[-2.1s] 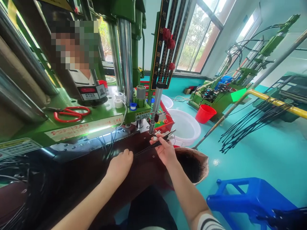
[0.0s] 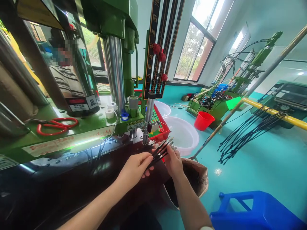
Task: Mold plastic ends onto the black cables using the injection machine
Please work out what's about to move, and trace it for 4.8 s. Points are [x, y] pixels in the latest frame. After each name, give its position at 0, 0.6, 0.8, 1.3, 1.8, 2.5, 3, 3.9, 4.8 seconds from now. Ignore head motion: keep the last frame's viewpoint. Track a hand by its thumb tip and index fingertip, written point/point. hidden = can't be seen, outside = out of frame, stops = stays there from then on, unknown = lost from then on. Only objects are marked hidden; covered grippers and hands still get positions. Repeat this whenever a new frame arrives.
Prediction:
bunch of black cables with bare metal tips: [153, 160] [156, 159] [160, 157] [150, 192] [133, 208] outside outside outside outside
metal cable fixture bar: [109, 151] [109, 151] [109, 151] [109, 151] [109, 151] [114, 158] [116, 173] [131, 163] [127, 165]
left hand: [154, 157]/[153, 165] [157, 150]/[157, 158] [163, 150]/[161, 160] [159, 172]/[160, 181] [138, 175]/[142, 184] [117, 190]/[113, 198] [128, 185]/[126, 190] [127, 177]/[125, 183] [114, 175]/[117, 178]
right hand: [168, 145]/[161, 146] [167, 148]/[163, 149] [168, 150]/[166, 147] [152, 164]/[140, 161] [127, 170]/[123, 165] [130, 154]/[128, 150] [133, 176]/[130, 178] [142, 172]/[139, 165] [139, 175]/[136, 167]

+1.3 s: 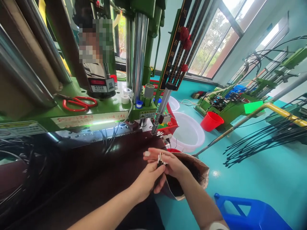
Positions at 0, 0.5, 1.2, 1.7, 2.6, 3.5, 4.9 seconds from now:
bunch of black cables with bare metal tips: [157, 179] [140, 189] [110, 205] [118, 205] [120, 205] [115, 210] [126, 175]
metal cable fixture bar: hidden [122, 135] [126, 141] [129, 155] [142, 149] [138, 149] [131, 156]
left hand: [168, 163]/[167, 171] [147, 161]/[149, 170] [127, 170]/[123, 176] [137, 168]/[134, 172] [136, 161]/[134, 166] [125, 157]/[127, 160] [136, 164]/[134, 166]
right hand: [162, 154]/[150, 149] [136, 154]/[133, 150] [139, 141]/[137, 137] [142, 161]/[138, 162] [150, 159]/[147, 152] [147, 162]/[144, 154] [142, 167]/[137, 159]

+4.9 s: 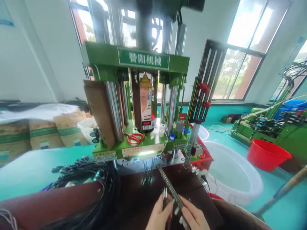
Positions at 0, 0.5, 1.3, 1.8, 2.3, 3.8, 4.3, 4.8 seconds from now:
bunch of black cables with bare metal tips: [167, 214] [167, 224] outside outside outside outside outside outside
metal cable fixture bar: [171, 190] [172, 189] [174, 188] [172, 188] [172, 188] [166, 193] [166, 197] [173, 201]

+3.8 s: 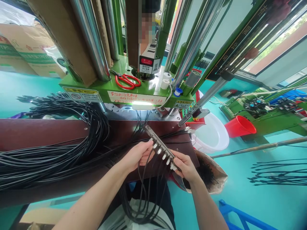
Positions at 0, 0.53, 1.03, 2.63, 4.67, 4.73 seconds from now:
bunch of black cables with bare metal tips: [149, 185] [148, 189] [151, 194] [151, 156] stops
bunch of black cables with molded ends: [141, 123] [141, 123] [141, 123] [141, 123] [148, 122] [150, 125]
metal cable fixture bar: [161, 145] [161, 149] [167, 156] [139, 128] stops
left hand: [155, 141]/[144, 154] [155, 143]/[143, 155] [156, 140]/[150, 154] [141, 127]/[140, 125] [154, 117]/[160, 120] [157, 122]/[160, 125]
right hand: [173, 158]/[166, 150] [173, 161]/[166, 152] [178, 162]/[171, 153] [139, 88]/[139, 85] [162, 92]/[160, 95] [163, 95]/[161, 98]

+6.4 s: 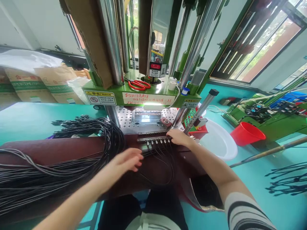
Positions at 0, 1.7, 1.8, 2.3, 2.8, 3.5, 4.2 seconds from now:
bunch of black cables with bare metal tips: [162, 160] [153, 131] stops
metal cable fixture bar: [155, 139] hidden hidden [152, 115] [152, 116] hidden hidden
left hand: [136, 156]/[138, 153] [158, 121]/[157, 121] [157, 120]/[155, 120] [154, 119]/[153, 118] [155, 117]/[154, 121] [130, 150]/[134, 151] [142, 149]/[142, 151]

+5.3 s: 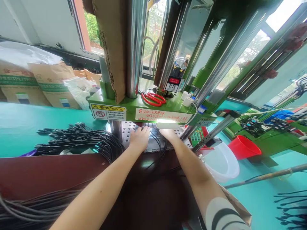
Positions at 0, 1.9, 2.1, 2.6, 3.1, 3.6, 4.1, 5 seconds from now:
left hand: [147, 139]/[151, 129] [151, 127]/[150, 126] [156, 127]/[154, 127] [155, 128]/[154, 127] [145, 127]/[145, 125] [143, 129]/[144, 127] unknown

